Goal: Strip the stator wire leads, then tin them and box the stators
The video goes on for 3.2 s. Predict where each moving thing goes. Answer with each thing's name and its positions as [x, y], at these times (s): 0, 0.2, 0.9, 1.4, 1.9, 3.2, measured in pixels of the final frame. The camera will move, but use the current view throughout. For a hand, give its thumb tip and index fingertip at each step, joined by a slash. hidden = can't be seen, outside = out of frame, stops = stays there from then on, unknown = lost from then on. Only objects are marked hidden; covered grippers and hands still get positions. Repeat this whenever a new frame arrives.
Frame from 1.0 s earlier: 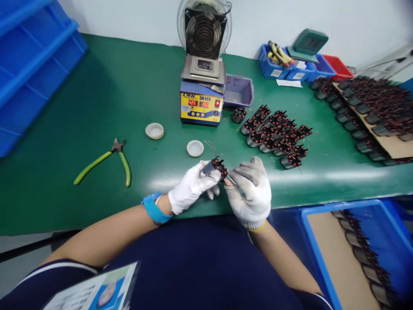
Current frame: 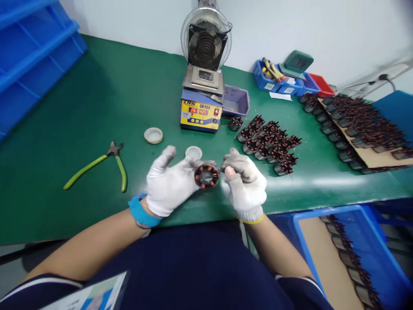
black stator with copper windings: [206, 177] [202, 189] [195, 171] [210, 179] [210, 193] [208, 162]
small metal stripping blade: [223, 171] [226, 185] hidden hidden hidden hidden
left hand: [186, 151]/[194, 161] [207, 164]/[209, 177] [211, 178]/[201, 159] [213, 185]/[210, 157] unknown
right hand: [227, 172]/[222, 173] [212, 184]/[210, 183] [261, 168]/[252, 174] [200, 188]/[211, 165] [201, 203]/[208, 180] [208, 170]/[203, 152]

